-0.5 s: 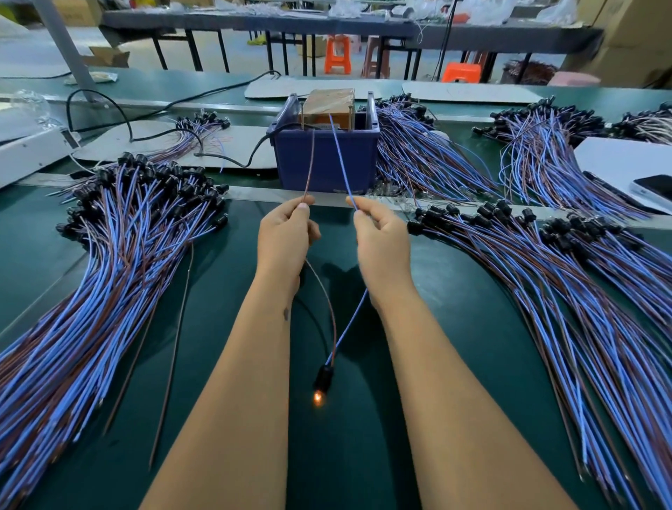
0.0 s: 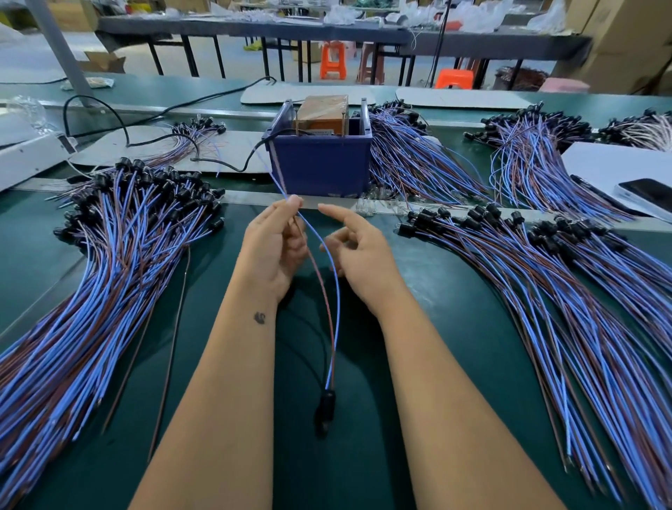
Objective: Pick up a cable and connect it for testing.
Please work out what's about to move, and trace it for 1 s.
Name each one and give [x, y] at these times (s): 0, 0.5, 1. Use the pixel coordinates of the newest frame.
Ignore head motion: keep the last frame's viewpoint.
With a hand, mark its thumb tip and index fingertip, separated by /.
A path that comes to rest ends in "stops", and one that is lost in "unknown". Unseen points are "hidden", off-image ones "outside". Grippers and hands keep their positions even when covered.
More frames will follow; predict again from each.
blue and brown cable with black lamp socket: [331, 284] [337, 207] [467, 302]
left hand: [299, 200]/[298, 212] [276, 199]/[269, 206] [427, 331]/[471, 306]
right hand: [326, 240]/[315, 211] [385, 196]/[362, 189] [426, 214]/[425, 232]

